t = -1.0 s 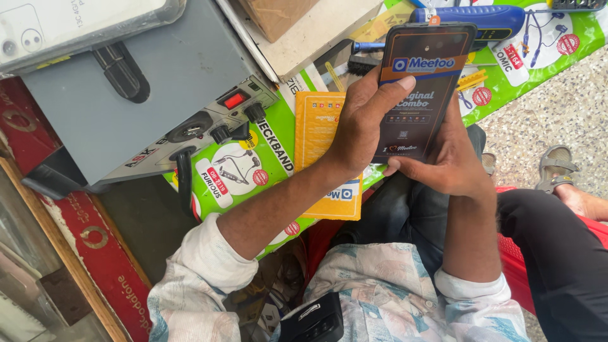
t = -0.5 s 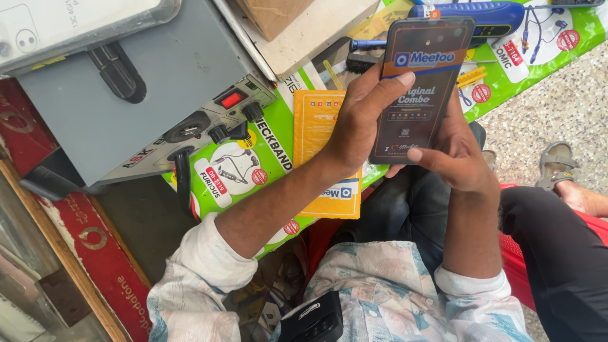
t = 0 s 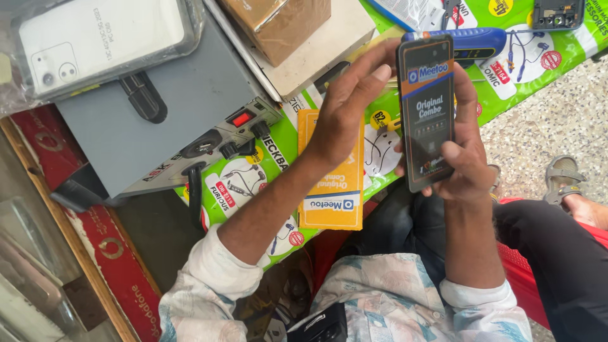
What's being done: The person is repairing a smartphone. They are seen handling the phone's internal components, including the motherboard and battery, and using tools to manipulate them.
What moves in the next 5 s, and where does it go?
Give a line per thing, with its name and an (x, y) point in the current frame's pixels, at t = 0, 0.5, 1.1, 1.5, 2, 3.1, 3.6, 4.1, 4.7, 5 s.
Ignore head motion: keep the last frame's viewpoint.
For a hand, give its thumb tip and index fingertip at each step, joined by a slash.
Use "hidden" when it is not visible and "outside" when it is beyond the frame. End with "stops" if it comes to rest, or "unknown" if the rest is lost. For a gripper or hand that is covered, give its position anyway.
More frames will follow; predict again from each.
smartphone with printed screen film: (427, 112) (429, 179) (472, 147) (492, 145) (501, 149) (527, 179) (537, 204) (524, 181) (516, 172) (517, 174)
left hand: (387, 72)/(403, 43) (388, 150)/(397, 134) (413, 189)/(401, 196) (415, 186)/(425, 177) (413, 192)/(432, 177) (426, 211)/(424, 200) (417, 230)/(442, 212) (423, 215)/(442, 205) (422, 214)/(444, 199) (424, 213)/(443, 200)
right hand: (454, 150)/(455, 68) (526, 124)/(406, 119) (576, 243)/(574, 76) (462, 194)/outside (458, 198)/(555, 116) (466, 221)/(567, 151) (468, 224)/(557, 147) (470, 226)/(580, 156) (476, 223)/(595, 155) (476, 221)/(592, 155)

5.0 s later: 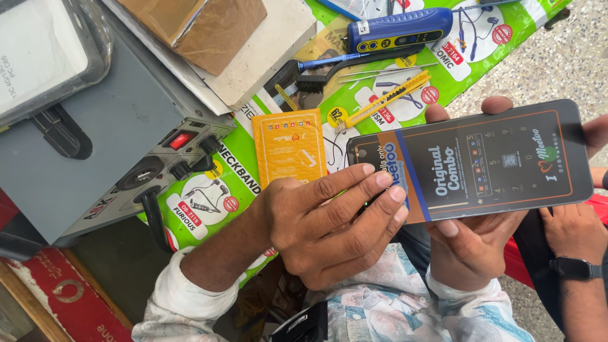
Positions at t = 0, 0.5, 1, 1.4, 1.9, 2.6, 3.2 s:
right hand: (437, 216)/(545, 134) (436, 218)/(538, 132) (432, 219)/(525, 134) (426, 220)/(523, 129) (426, 218)/(526, 131) (422, 215)/(512, 127) (429, 216)/(541, 127)

